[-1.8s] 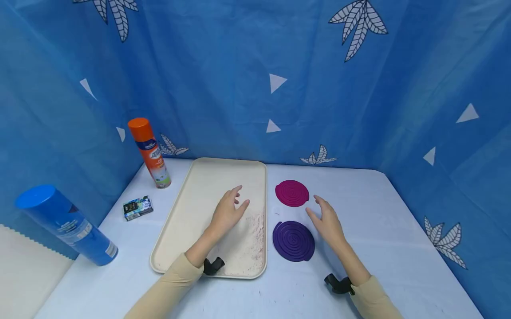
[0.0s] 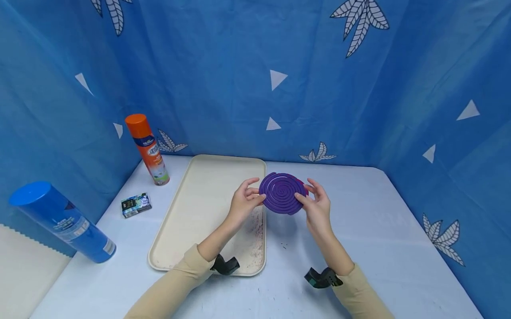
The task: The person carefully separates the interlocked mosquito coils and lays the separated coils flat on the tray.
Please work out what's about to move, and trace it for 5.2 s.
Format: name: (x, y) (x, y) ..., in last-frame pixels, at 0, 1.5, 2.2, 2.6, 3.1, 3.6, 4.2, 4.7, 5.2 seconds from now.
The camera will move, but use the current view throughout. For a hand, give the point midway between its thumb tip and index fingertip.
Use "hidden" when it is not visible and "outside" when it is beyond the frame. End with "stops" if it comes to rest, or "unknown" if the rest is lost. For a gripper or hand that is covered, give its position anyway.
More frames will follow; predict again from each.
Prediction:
purple mosquito coil: (283, 192) (277, 183) (268, 180) (256, 174) (224, 165) (218, 178) (211, 175) stops
purple mosquito coil: (283, 192) (281, 184) (275, 181) (282, 179) (282, 180) (275, 183) (252, 181) stops
left hand: (262, 188) (261, 187) (246, 175) (236, 170) (206, 166) (201, 176) (194, 176) (197, 176) (243, 181)
right hand: (303, 187) (297, 176) (293, 180) (300, 176) (301, 177) (295, 180) (268, 177) (262, 174) (295, 179)

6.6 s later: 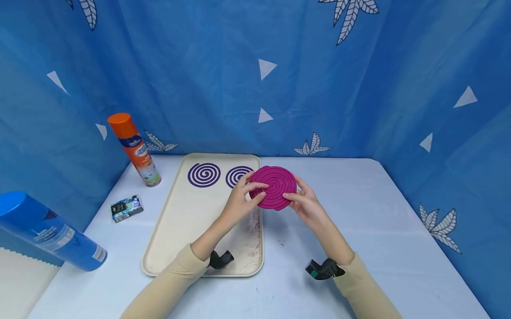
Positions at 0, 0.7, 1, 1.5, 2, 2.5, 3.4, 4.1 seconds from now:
magenta mosquito coil: (273, 187) (273, 191) (272, 193) (272, 195) (270, 197) (264, 203) (255, 191) (205, 203)
magenta mosquito coil: (273, 187) (273, 191) (272, 193) (273, 195) (272, 196) (268, 201) (272, 192) (268, 194)
left hand: (266, 191) (267, 201) (268, 201) (262, 197) (249, 188) (245, 186) (232, 177) (190, 189)

